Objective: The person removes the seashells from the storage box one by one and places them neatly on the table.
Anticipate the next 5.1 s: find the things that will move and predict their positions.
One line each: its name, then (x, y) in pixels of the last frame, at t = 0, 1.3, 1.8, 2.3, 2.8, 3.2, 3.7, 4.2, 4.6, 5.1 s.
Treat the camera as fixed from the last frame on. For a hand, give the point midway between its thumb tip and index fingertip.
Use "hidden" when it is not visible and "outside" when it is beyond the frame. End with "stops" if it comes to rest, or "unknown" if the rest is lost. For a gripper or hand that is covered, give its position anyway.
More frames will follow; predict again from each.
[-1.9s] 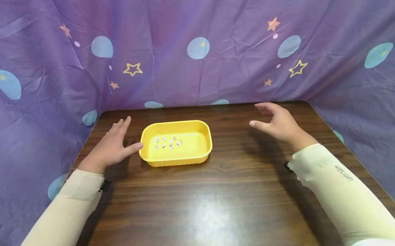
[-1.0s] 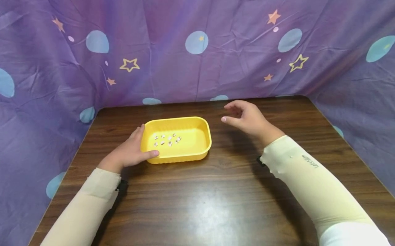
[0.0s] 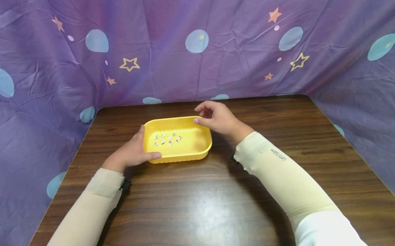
right hand: (201, 116) (183, 131) (184, 135) (185, 138) (187, 138) (187, 139) (187, 139) (187, 138) (184, 135) (183, 132)

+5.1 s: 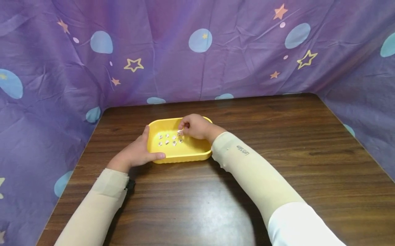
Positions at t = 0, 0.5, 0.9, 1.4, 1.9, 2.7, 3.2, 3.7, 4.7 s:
small white seashell: (180, 131) (183, 122) (193, 116) (205, 113) (214, 113) (226, 122) (227, 127) (227, 129) (227, 132)
right hand: (187, 132) (189, 124) (200, 119) (212, 115) (221, 115) (232, 124) (233, 128) stops

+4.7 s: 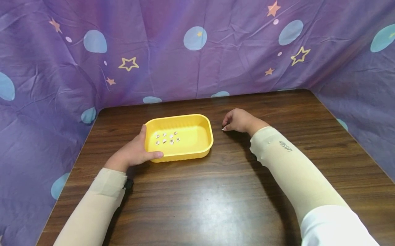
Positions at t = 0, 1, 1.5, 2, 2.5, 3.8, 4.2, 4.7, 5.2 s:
right hand: (229, 128) (202, 119) (190, 126) (183, 129) (182, 134) (184, 140) (185, 141) stops

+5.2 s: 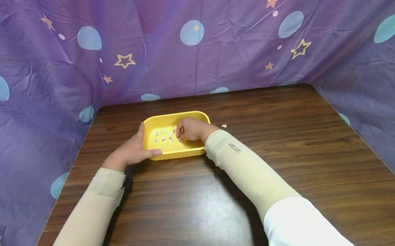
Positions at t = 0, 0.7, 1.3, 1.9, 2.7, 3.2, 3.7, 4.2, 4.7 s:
small white seashell: (179, 139) (178, 138) (174, 133) (176, 122) (206, 110) (224, 108) (231, 115) (233, 122) (232, 124)
right hand: (186, 139) (185, 138) (182, 133) (183, 123) (212, 112) (230, 110) (237, 116) (239, 123) (238, 125)

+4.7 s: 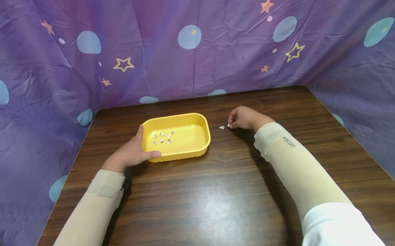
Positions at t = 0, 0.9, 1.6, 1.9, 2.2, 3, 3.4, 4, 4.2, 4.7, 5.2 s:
right hand: (235, 126) (234, 127) (210, 116) (197, 118) (187, 123) (176, 135) (176, 138) (176, 142) (177, 142) (182, 142) (182, 143)

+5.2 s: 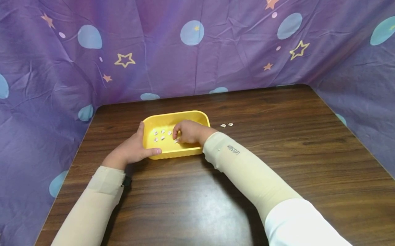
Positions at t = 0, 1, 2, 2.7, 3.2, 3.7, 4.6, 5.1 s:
small white seashell: (176, 141) (176, 140) (175, 138) (170, 131) (176, 120) (195, 112) (226, 111) (235, 113)
right hand: (183, 140) (183, 140) (181, 139) (178, 131) (183, 121) (201, 114) (231, 112) (240, 114)

